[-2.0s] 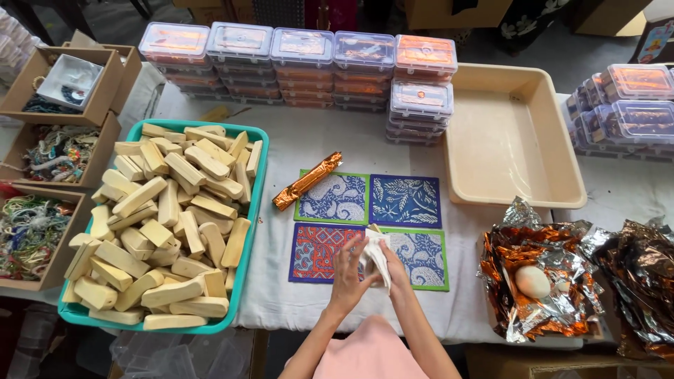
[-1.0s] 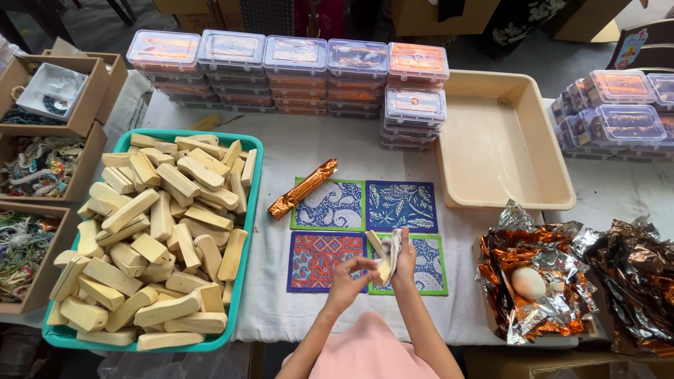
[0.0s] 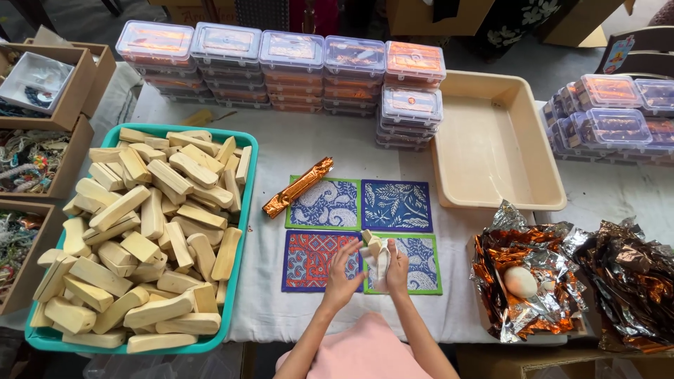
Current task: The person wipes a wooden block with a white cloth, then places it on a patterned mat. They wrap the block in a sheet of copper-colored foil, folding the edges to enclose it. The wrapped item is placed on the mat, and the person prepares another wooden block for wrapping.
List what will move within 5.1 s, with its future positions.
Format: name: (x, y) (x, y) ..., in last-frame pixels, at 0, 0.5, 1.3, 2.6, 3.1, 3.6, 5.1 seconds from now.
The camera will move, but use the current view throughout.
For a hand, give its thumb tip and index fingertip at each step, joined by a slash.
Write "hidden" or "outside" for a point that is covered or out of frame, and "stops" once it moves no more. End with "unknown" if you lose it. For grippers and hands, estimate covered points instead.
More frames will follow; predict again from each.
white cloth: (381, 260) (398, 254) (376, 237) (376, 240) (381, 234) (372, 238) (399, 237)
pale wooden block: (374, 248) (397, 270) (368, 226) (367, 233) (366, 241) (351, 242) (334, 249)
pale wooden block: (366, 237) (366, 237) hidden hidden hidden hidden (390, 237)
left hand: (369, 276)/(362, 243) (393, 286)/(393, 276) (357, 226)/(355, 207) (382, 250)/(361, 200) (368, 250)/(363, 234) (347, 234)/(336, 236) (389, 246)/(381, 227)
right hand: (394, 241)/(382, 257) (411, 232)/(397, 238) (391, 217)/(374, 231) (384, 233)/(371, 228) (391, 227)/(384, 223) (372, 247)/(374, 228) (413, 232)/(392, 223)

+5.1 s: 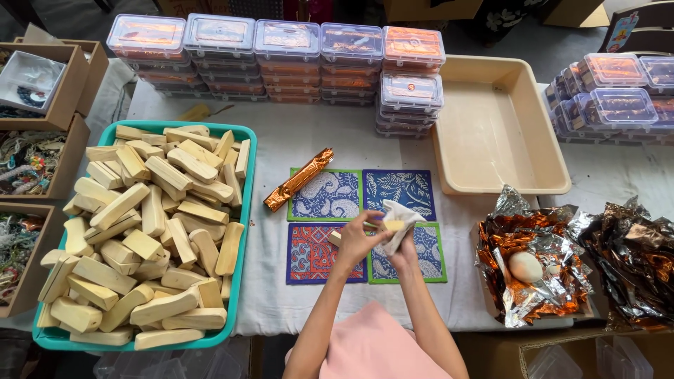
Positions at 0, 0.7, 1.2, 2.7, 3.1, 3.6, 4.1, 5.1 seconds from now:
white cloth: (400, 225) (376, 233) (403, 230) (385, 230) (379, 222) (388, 232) (384, 233) (365, 230)
pale wooden block: (337, 238) (337, 238) (337, 238) (337, 238) (351, 246) (354, 230) (386, 223) (377, 225)
pale wooden block: (392, 225) (375, 204) (394, 246) (391, 214) (379, 214) (363, 214) stops
left hand: (391, 234)/(383, 215) (371, 234)/(358, 196) (394, 254)/(395, 234) (386, 238)/(373, 202) (356, 234)/(351, 217) (358, 227)/(348, 224) (390, 247)/(381, 232) (365, 238)/(360, 234)
right hand: (415, 220)/(392, 212) (388, 216)/(378, 212) (413, 218)/(403, 217) (398, 219)/(385, 217) (386, 235)/(389, 216) (396, 228)/(389, 225) (397, 227)/(386, 225) (392, 233)/(377, 221)

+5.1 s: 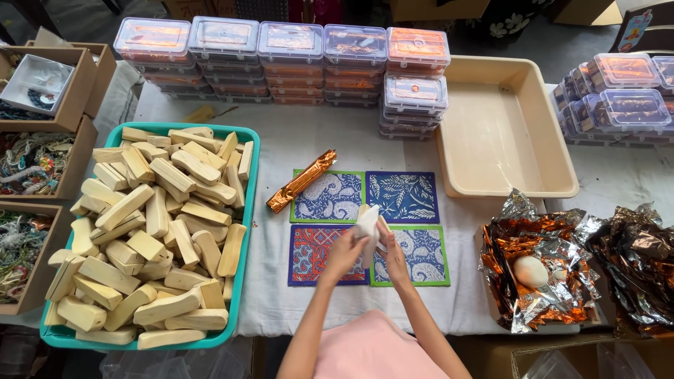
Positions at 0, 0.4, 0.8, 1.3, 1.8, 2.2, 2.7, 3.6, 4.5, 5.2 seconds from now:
white cloth: (368, 232) (279, 249) (262, 258) stops
pale wooden block: (380, 226) (387, 228) (384, 229) (392, 223) (384, 230) (379, 226) (389, 225) (378, 227) (373, 228) (370, 235)
pale wooden block: (363, 213) (363, 213) (363, 213) (363, 213) (363, 213) (359, 215) (345, 219) (346, 216) (365, 228) (367, 230)
left hand: (368, 238)/(364, 234) (280, 258)/(259, 234) (312, 265)/(299, 242) (291, 258)/(281, 248) (312, 258)/(312, 250) (366, 240)/(369, 230) (382, 291)/(379, 244) (361, 235)/(355, 223) (371, 238)/(363, 222) (361, 246)/(361, 222)
right hand: (395, 235)/(380, 222) (395, 240)/(391, 232) (384, 241)/(390, 225) (392, 235)/(397, 220) (395, 227)/(406, 213) (377, 239)/(381, 220) (388, 234)/(394, 219) (378, 237)/(379, 222) (374, 236)/(378, 221) (374, 240)/(379, 214)

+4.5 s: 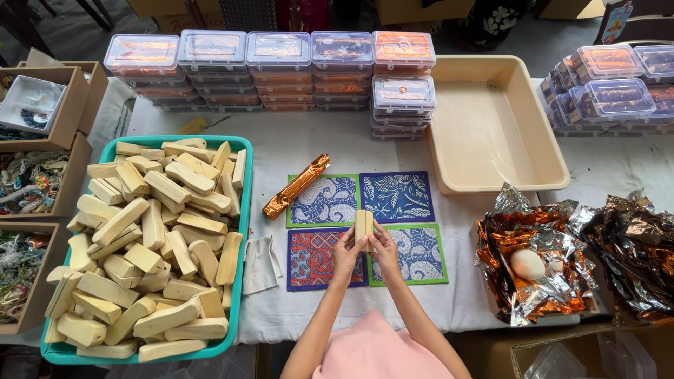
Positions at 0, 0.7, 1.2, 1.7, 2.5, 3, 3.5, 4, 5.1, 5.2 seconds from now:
pale wooden block: (369, 227) (366, 235) (357, 238) (364, 235) stops
white egg-shaped stone: (528, 264) (528, 264) (528, 264) (528, 264) (528, 264) (528, 264) (528, 264) (528, 264) (535, 249) (534, 247)
left hand: (366, 237)/(358, 222) (357, 245)/(356, 221) (349, 246)/(345, 229) (353, 241)/(351, 224) (357, 242)/(354, 224) (357, 240)/(354, 224) (354, 243)/(353, 226) (355, 242)/(353, 225) (473, 239)/(477, 234) (498, 239)/(501, 234)
right hand: (370, 235)/(373, 220) (370, 239)/(373, 212) (370, 241)/(360, 224) (373, 241)/(366, 221) (377, 243)/(370, 222) (379, 239)/(374, 220) (380, 240)/(374, 223) (381, 242)/(375, 223) (524, 258)/(541, 240) (519, 258)/(540, 236)

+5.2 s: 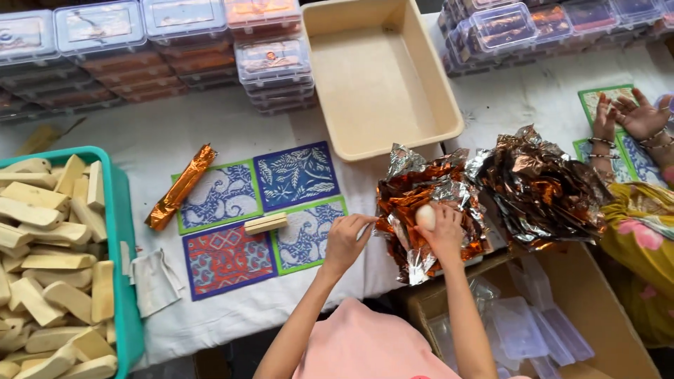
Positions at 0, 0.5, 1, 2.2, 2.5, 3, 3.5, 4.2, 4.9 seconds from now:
pale wooden block: (266, 225) (266, 225) (266, 225) hidden hidden hidden (289, 218) hidden hidden
pale wooden block: (265, 219) (265, 219) (265, 219) hidden hidden hidden (289, 214) hidden hidden
white egg-shaped stone: (427, 217) (457, 220) (476, 222) (427, 236) stops
copper and silver foil sheet: hidden (434, 218) (444, 215) (285, 208) (265, 221) (247, 223) (237, 251) (260, 227) (224, 215)
left hand: (371, 225)/(373, 219) (416, 214)/(418, 213) (437, 226)/(427, 225) (256, 217)/(265, 219) (200, 221)/(208, 212) (255, 254)/(256, 245) (269, 272)/(273, 267) (265, 270)/(273, 261) (235, 257)/(236, 248)
right hand: (415, 229)/(433, 205) (446, 227)/(463, 208) (464, 226)/(484, 206) (315, 238)/(314, 216) (295, 240)/(295, 232) (282, 244)/(284, 232) (272, 219)/(275, 222) (285, 222)/(280, 202) (273, 238)/(257, 211)

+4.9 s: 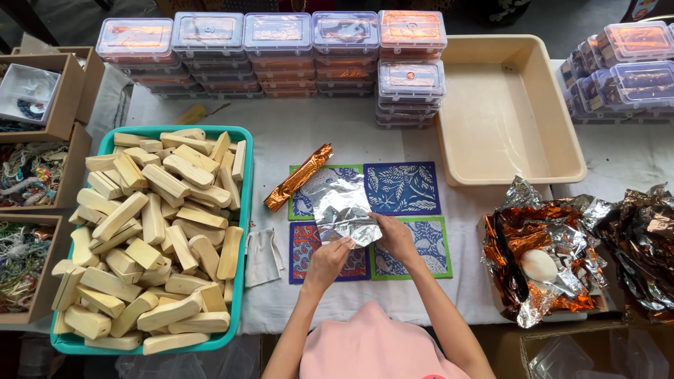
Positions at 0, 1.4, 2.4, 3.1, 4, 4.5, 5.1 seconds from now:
copper and silver foil sheet: (342, 208) (368, 210) stops
left hand: (349, 250)/(351, 241) (354, 244)/(348, 220) (362, 244)/(361, 223) (360, 259)/(358, 254) (361, 252)/(357, 247) (369, 262)/(366, 251) (371, 244)/(366, 239)
right hand: (378, 240)/(370, 210) (376, 245)/(375, 226) stops

